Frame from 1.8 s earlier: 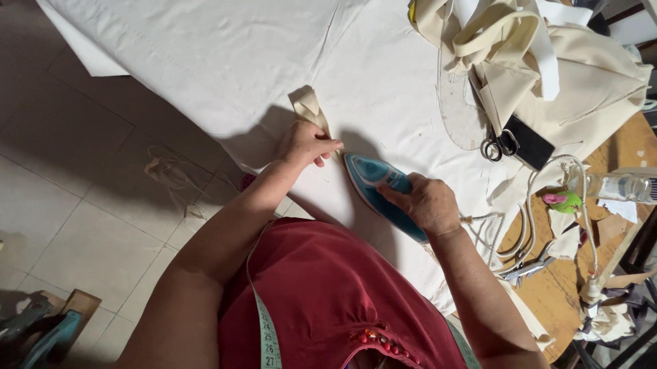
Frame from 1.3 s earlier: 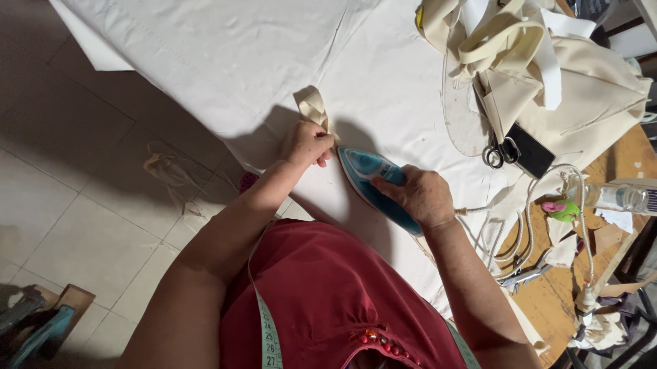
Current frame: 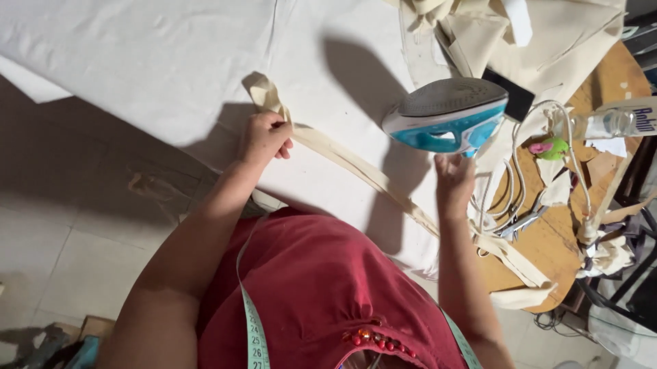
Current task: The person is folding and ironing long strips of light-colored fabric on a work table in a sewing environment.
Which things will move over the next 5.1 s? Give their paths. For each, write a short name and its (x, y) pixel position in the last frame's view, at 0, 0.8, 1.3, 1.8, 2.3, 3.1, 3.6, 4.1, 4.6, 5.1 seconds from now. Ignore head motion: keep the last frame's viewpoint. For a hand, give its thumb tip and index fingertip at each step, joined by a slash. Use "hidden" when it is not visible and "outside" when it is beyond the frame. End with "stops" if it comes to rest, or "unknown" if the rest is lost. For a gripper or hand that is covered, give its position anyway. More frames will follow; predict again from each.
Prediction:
long cream fabric strip: (378, 180) (389, 198) (418, 215) (411, 211) (403, 208) (390, 203) (390, 202) (390, 203) (398, 207) (401, 213)
left hand: (290, 128)/(291, 130) (342, 177)/(340, 185) (340, 178)/(336, 180) (304, 137)/(315, 113) (285, 137)/(289, 134) (286, 137)/(284, 135) (295, 143)/(305, 139) (311, 164)/(307, 167) (306, 177)/(299, 175) (308, 173)/(304, 170)
right hand: (439, 153)/(457, 148) (403, 204)/(403, 191) (362, 197)/(360, 191) (359, 197)/(353, 185) (354, 194)/(341, 177) (320, 160)/(329, 145) (323, 162)/(327, 157) (329, 176)/(325, 170) (344, 191)/(336, 189) (343, 188)/(340, 179)

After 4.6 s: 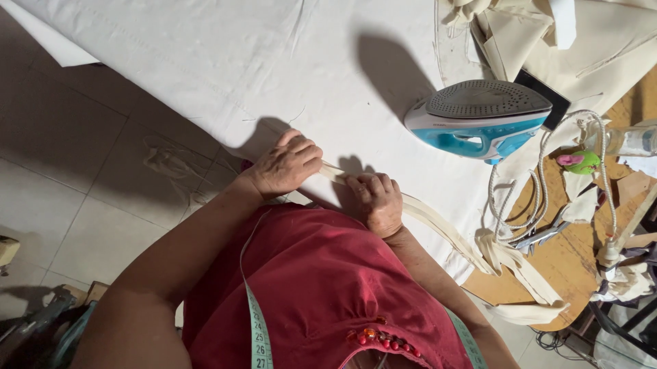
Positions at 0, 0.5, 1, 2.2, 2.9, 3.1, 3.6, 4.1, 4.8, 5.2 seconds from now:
long cream fabric strip: (413, 206) (414, 213) (418, 212) (335, 158) (339, 146) (349, 148) (351, 144) (350, 147) (403, 200) (401, 204)
left hand: (320, 166)/(314, 163) (322, 162)/(319, 159) (330, 164)/(333, 161) (325, 156)/(338, 119) (342, 151)/(341, 156) (347, 144)/(342, 140) (348, 159)/(354, 155) (355, 159)/(356, 157) (345, 153)/(357, 143) (347, 150)/(356, 142)
right hand: (358, 184)/(350, 181) (357, 181)/(355, 172) (338, 181)/(343, 159) (340, 170)/(346, 167) (349, 163)/(356, 151) (354, 162)/(358, 155) (350, 169)/(361, 159) (357, 167)/(363, 163) (387, 230)/(381, 204) (379, 207)/(396, 187)

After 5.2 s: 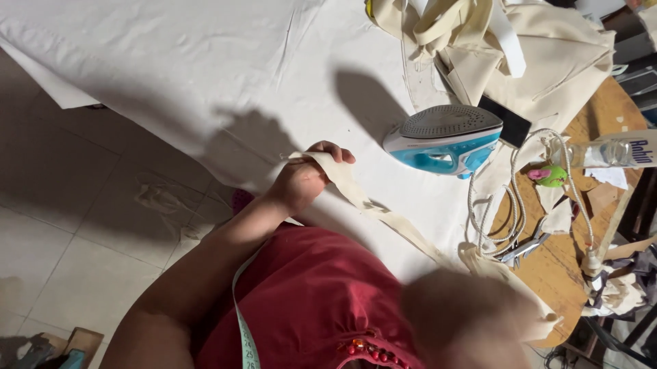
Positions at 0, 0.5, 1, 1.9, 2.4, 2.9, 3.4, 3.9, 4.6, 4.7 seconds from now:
long cream fabric strip: (384, 214) (349, 194) (354, 175) (358, 181) (363, 193) (355, 182) (341, 166) (334, 163) stops
left hand: (331, 167)/(339, 160) (345, 177)/(356, 170) (352, 178)/(345, 181) (343, 165)/(343, 163) (333, 162)/(340, 168) (307, 128)/(316, 131) (277, 98)/(275, 103) (270, 105)/(269, 108) (284, 111)/(292, 107) (285, 112)/(288, 114)
right hand: (359, 210)/(373, 192) (340, 188)/(352, 179) (352, 172)/(353, 180) (353, 164)/(356, 168) (350, 158)/(356, 160) (348, 146)/(354, 135) (361, 188)/(355, 179) (354, 187)/(343, 176) (347, 186)/(347, 175) (348, 187)/(347, 174)

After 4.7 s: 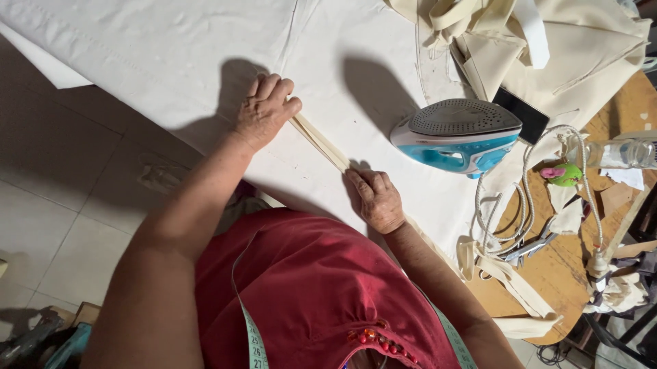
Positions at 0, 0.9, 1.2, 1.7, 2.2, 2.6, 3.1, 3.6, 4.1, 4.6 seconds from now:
teal and white steam iron: (457, 136) (457, 136) (457, 136) (457, 136) (457, 136) (454, 130) (372, 187) (351, 168) (323, 142) (307, 125)
long cream fabric strip: (335, 157) (332, 157) (334, 157) (332, 155) (346, 166) (377, 194) (314, 132) (301, 120) (279, 97) (264, 82)
left hand: (285, 100)/(289, 102) (277, 105)/(291, 105) (286, 114)/(294, 97) (283, 118)/(273, 114) (324, 143)/(285, 103) (331, 146)/(284, 100) (327, 148)/(285, 97) (289, 113)/(277, 99) (270, 100)/(277, 102) (234, 98)/(253, 84)
right hand: (350, 182)/(349, 169) (350, 182)/(346, 170) (354, 183)/(344, 171) (357, 183)/(342, 170) (364, 186)/(363, 174) (448, 157)/(466, 144) (369, 191)/(401, 187) (353, 174)/(380, 167) (319, 140)/(354, 136) (303, 120)/(340, 119)

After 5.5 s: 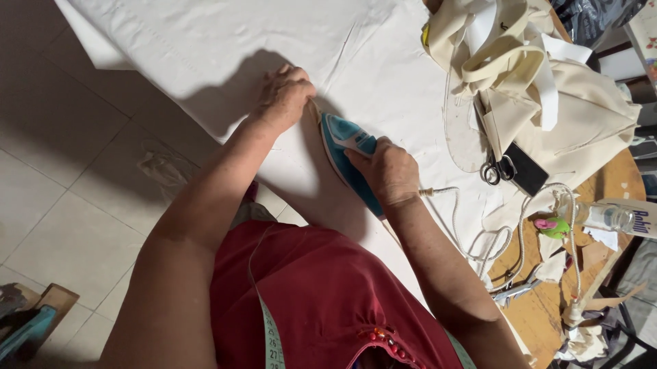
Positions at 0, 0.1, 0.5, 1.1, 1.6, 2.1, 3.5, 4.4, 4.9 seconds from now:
teal and white steam iron: (353, 157) (353, 157) (356, 171) (347, 149) (345, 149) (345, 150) (343, 151) (361, 166) (468, 142)
long cream fabric strip: (314, 109) (317, 111) (318, 121) (389, 227) (389, 224) (389, 225) (386, 225) (317, 120) (386, 207)
left hand: (308, 99)/(312, 100) (310, 108)/(322, 102) (316, 105)/(316, 111) (304, 98)/(309, 92) (302, 94)/(303, 91) (300, 94)/(302, 94) (299, 96)/(300, 93) (301, 95)/(300, 93) (314, 137)/(340, 130)
right hand: (348, 151)/(379, 156) (348, 150)/(379, 156) (352, 168)/(383, 168) (341, 143)/(371, 144) (343, 145)/(371, 144) (344, 149)/(370, 149) (338, 148)/(367, 149) (357, 163)/(386, 163) (467, 163)/(485, 163)

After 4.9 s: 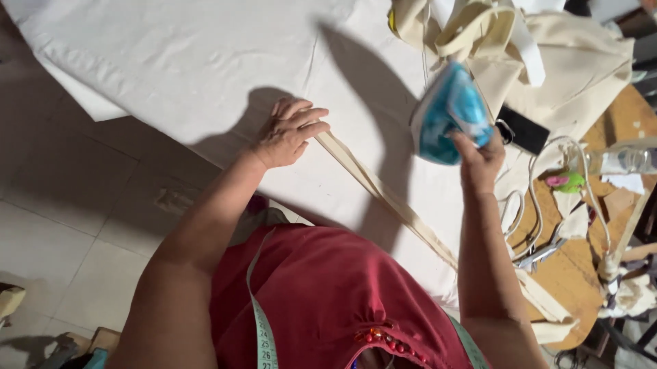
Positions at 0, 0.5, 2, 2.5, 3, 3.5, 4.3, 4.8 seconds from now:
teal and white steam iron: (452, 115) (481, 149) (479, 149) (479, 149) (433, 209) (409, 208) (349, 159) (329, 147)
long cream fabric strip: (385, 195) (399, 204) (384, 189) (409, 210) (381, 189) (355, 166) (303, 130) (393, 204)
left hand: (303, 141)/(325, 129) (321, 134)/(317, 138) (357, 211)/(375, 184) (360, 212)/(376, 186) (360, 212)/(369, 188) (334, 174)/(339, 154) (300, 144)/(298, 133) (278, 129)/(275, 112)
right hand: (456, 136)/(474, 131) (466, 180)/(495, 174) (378, 230)/(386, 195) (474, 192)/(514, 183) (428, 212)/(452, 211) (410, 214)/(431, 210) (347, 157)/(371, 153) (324, 144)/(353, 140)

